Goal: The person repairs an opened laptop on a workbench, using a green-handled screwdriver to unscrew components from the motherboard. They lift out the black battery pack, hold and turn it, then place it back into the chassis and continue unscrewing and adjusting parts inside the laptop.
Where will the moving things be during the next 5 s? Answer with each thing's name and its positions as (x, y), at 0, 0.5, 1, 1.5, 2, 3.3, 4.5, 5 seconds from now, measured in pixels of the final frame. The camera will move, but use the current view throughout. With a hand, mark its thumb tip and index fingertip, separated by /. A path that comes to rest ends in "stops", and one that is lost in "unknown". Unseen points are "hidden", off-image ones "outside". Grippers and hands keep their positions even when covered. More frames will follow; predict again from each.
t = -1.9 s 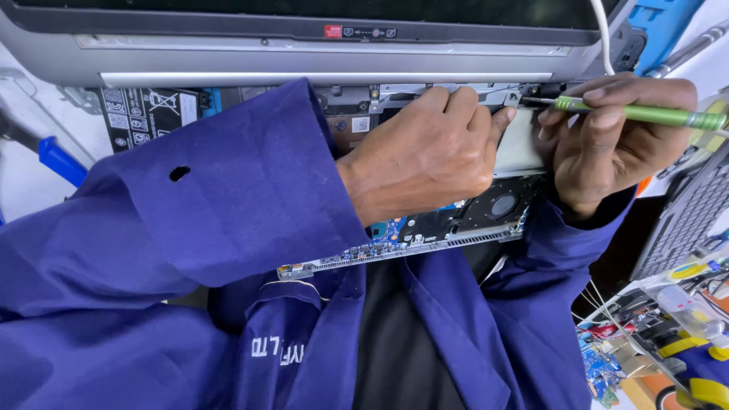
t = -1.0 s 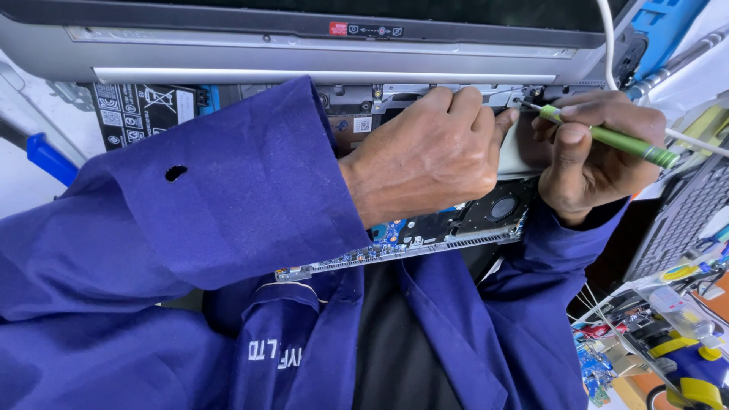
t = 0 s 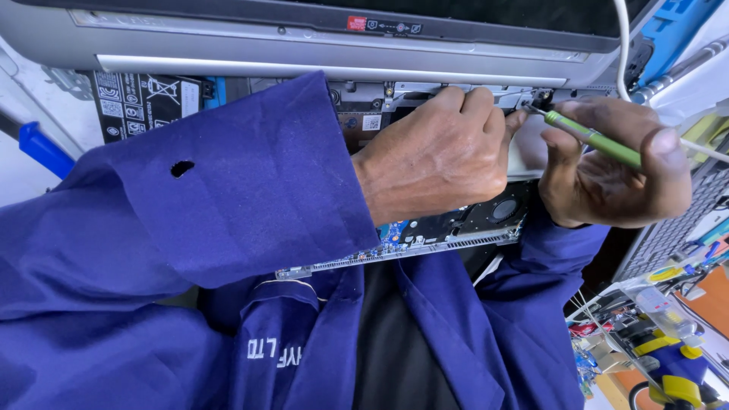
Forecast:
green-handled precision screwdriver: (598, 141) (595, 142) (596, 145) (590, 143) (597, 145) (593, 139) (562, 256) (533, 228)
left hand: (518, 125)/(491, 135) (521, 122)/(478, 148) (518, 123)/(484, 139) (521, 120)/(491, 135) (525, 123)/(495, 134) (512, 133)/(515, 120) (483, 194)/(450, 210) (489, 191)/(455, 204)
right hand: (554, 129)/(667, 150) (575, 134)/(649, 154) (577, 142)/(675, 149) (556, 154)/(667, 150) (597, 143)/(712, 144) (578, 142)/(631, 144) (559, 275)/(581, 283) (524, 236)/(558, 246)

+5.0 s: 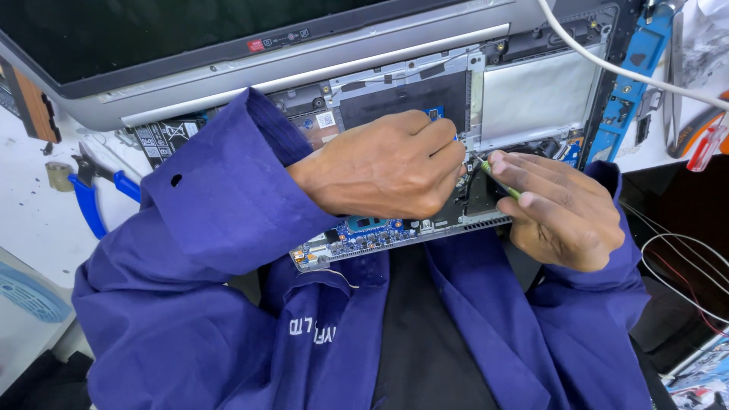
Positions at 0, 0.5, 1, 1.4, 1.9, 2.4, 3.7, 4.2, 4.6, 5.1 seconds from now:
green-handled precision screwdriver: (503, 183) (498, 188) (636, 176) (622, 172) (603, 185) (602, 195) (697, 140) (670, 136) (682, 134) (707, 147)
left hand: (454, 154)/(425, 174) (455, 155)/(426, 175) (458, 149)/(488, 126) (442, 135)/(484, 126) (457, 144)/(483, 125) (544, 188)/(550, 185) (522, 130)/(557, 118) (518, 122)/(557, 115) (518, 121)/(555, 117) (510, 126)/(548, 120)
right hand: (502, 194)/(527, 197) (495, 214)/(525, 209) (640, 185)/(675, 191) (623, 168)/(657, 174) (596, 186)/(628, 191) (586, 196)/(623, 198) (715, 133)/outside (690, 134)/(701, 132) (702, 132)/(706, 131) outside

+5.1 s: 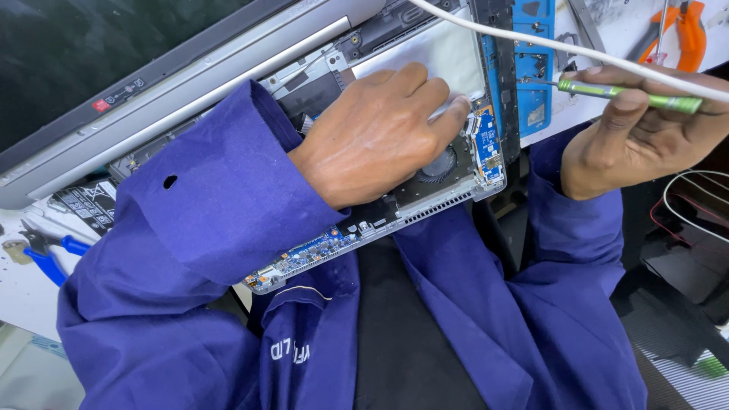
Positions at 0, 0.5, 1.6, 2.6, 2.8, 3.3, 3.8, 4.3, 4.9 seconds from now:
green-handled precision screwdriver: (615, 95) (585, 165) (561, 179) (531, 130) (527, 128) (514, 126) (509, 134) (512, 133) (507, 130)
left hand: (421, 115)/(454, 101) (476, 158)/(455, 144) (475, 151)/(452, 150) (417, 114)/(437, 110) (424, 105)/(427, 113) (437, 99)/(428, 124) (450, 110)/(435, 127) (450, 107)/(434, 123) (451, 108)/(435, 121)
right hand: (642, 92)/(661, 83) (599, 192)/(630, 156) (562, 191)/(630, 188) (528, 122)/(597, 107) (521, 124)/(587, 111) (504, 128)/(562, 112) (499, 132)/(550, 132) (502, 127)/(556, 133) (503, 130)/(545, 112)

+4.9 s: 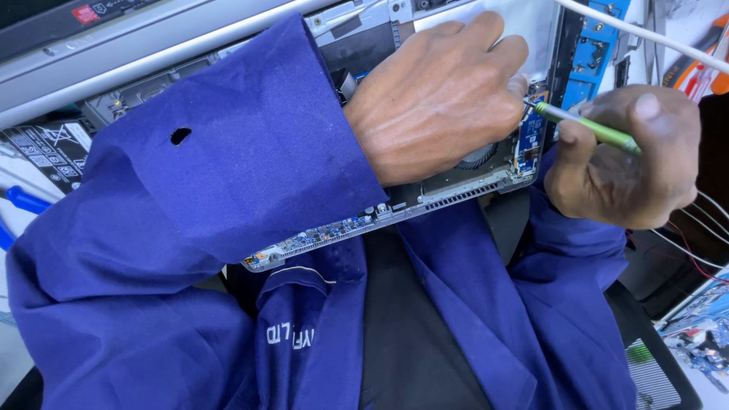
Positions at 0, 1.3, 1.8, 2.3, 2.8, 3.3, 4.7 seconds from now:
green-handled precision screwdriver: (584, 125) (617, 152) (617, 165) (635, 172) (652, 184) (634, 140) (604, 125)
left hand: (503, 92)/(483, 104) (486, 84)/(487, 106) (505, 97)/(514, 105) (526, 105)/(532, 110) (535, 131)/(546, 121) (479, 99)/(507, 81) (491, 74)/(495, 91)
right hand: (575, 125)/(643, 112) (635, 159)/(700, 166) (627, 170)/(697, 178) (637, 201)/(722, 193) (646, 185)/outside (611, 126)/outside (577, 112)/(689, 126)

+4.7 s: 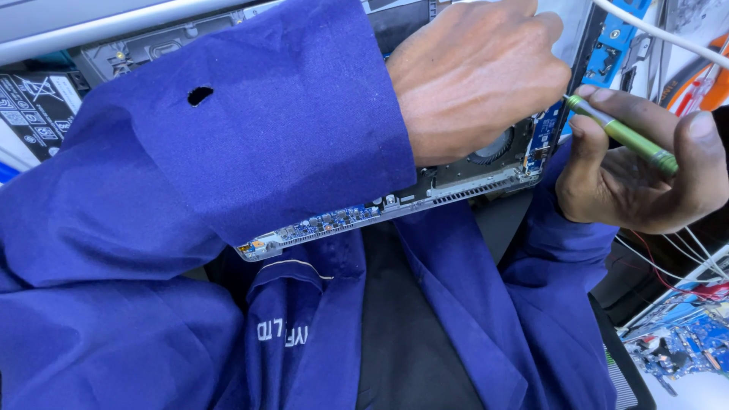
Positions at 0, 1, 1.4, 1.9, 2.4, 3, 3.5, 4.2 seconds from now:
green-handled precision screwdriver: (617, 130) (626, 128) (625, 131) (626, 130) (623, 131) (617, 131) (627, 117) (615, 122)
left hand: (504, 77)/(507, 95) (503, 72)/(505, 90) (507, 78)/(511, 91) (492, 76)/(505, 93) (510, 61)/(509, 77) (521, 54)/(512, 76) (517, 49)/(507, 76) (522, 43)/(513, 63)
right hand: (590, 117)/(700, 133) (605, 108)/(707, 131) (599, 116)/(715, 137) (622, 137)/(723, 136) (607, 142)/(714, 122) (592, 128)/(687, 136) (635, 129)/(707, 117) (627, 130)/(678, 127)

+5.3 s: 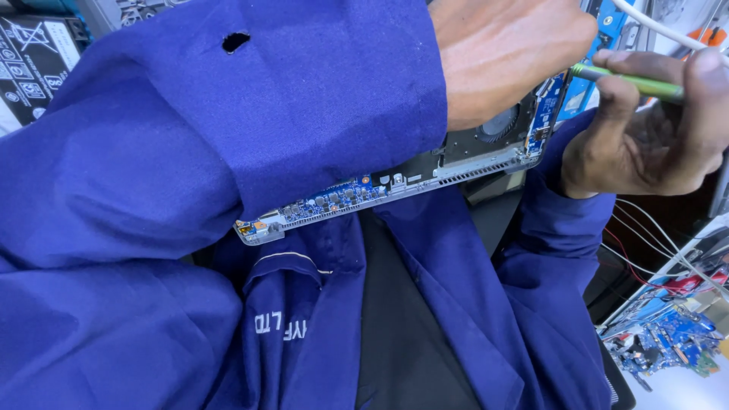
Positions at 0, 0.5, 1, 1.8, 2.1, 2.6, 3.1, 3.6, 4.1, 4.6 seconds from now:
green-handled precision screwdriver: (627, 82) (632, 91) (629, 81) (614, 96) (620, 113) (602, 116) (609, 140) (643, 128) (627, 141) (616, 115)
left hand: (395, 35)/(390, 48) (386, 39)/(381, 53) (375, 43)/(371, 57) (504, 41)/(502, 61) (531, 61)/(531, 59) (505, 73)/(499, 81) (459, 160)/(501, 168) (399, 321)/(453, 346) (412, 275)/(425, 283) (409, 257)/(416, 254)
right hand: (621, 73)/(709, 68) (617, 70)/(677, 87) (632, 86)/(671, 75) (601, 86)/(666, 89) (616, 111)/(670, 90) (578, 88)/(592, 96) (600, 125)/(622, 130) (616, 97)/(670, 130) (604, 102)/(672, 127) (622, 90)/(655, 115)

